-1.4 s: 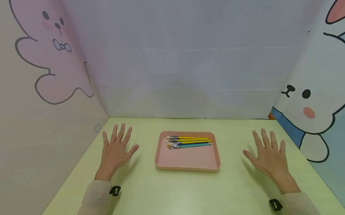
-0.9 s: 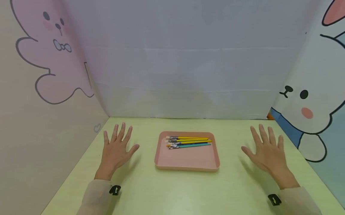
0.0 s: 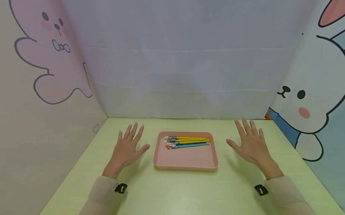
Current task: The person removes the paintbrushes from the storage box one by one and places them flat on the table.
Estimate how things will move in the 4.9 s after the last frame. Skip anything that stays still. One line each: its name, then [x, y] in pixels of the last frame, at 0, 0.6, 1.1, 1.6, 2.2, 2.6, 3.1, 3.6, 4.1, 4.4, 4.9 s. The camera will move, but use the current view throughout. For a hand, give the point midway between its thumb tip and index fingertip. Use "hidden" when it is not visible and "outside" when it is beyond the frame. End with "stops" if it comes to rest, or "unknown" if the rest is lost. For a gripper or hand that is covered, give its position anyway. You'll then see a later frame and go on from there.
teal paintbrush: [189, 146] [189, 146] [189, 146] [189, 146] [189, 146] [189, 146] [187, 147] [188, 148] [188, 148] [189, 146] [197, 135]
left hand: [145, 136] [158, 143] [160, 147] [158, 152] stops
right hand: [231, 130] [214, 128] [201, 131] [193, 136] [189, 141] [185, 145] [185, 147] [186, 148] [186, 149] [186, 145] [195, 135]

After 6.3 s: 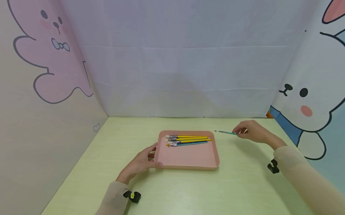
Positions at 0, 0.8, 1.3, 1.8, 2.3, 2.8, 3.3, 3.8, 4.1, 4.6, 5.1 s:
teal paintbrush: [238, 134] [240, 139] [240, 140] stops
right hand: [235, 135] [237, 140] [237, 141] [236, 142] [235, 142] [234, 138] [230, 136] [228, 134] [224, 133] [214, 132] [197, 132]

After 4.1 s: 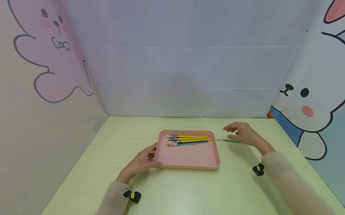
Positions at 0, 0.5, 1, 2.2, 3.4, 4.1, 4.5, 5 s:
teal paintbrush: [188, 144] [188, 144] [188, 144] [188, 144] [188, 147] [190, 145] [199, 140] [214, 138]
right hand: [225, 133] [214, 131] [197, 132] [186, 144] [186, 145] [187, 145] [196, 140] [213, 139]

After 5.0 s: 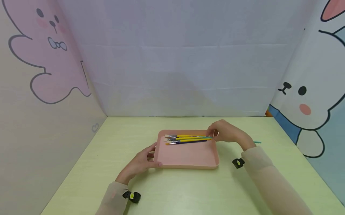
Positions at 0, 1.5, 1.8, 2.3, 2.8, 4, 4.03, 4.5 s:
teal paintbrush: [213, 137] [238, 140] stops
right hand: [211, 138] [235, 141] [237, 141] [236, 142] [237, 142] [232, 137] [231, 137] [222, 136]

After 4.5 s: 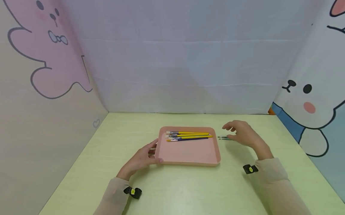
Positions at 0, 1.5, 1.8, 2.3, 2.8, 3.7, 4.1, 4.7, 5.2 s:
dark blue paintbrush: [188, 139] [188, 139] [188, 139] [188, 139] [188, 141] [188, 142] [191, 137] [209, 130] [230, 132]
right hand: [224, 133] [195, 138] [191, 140] [185, 142] [187, 142] [187, 141] [190, 138] [207, 132] [225, 132]

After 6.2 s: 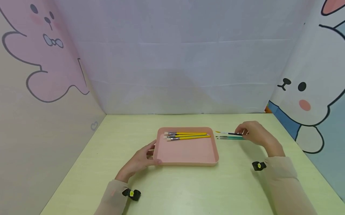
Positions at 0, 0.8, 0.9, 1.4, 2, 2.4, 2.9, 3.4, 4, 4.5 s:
right hand: [239, 135] [238, 139] [238, 139] [237, 140] [237, 137] [234, 135] [229, 133] [223, 133] [218, 134] [208, 133]

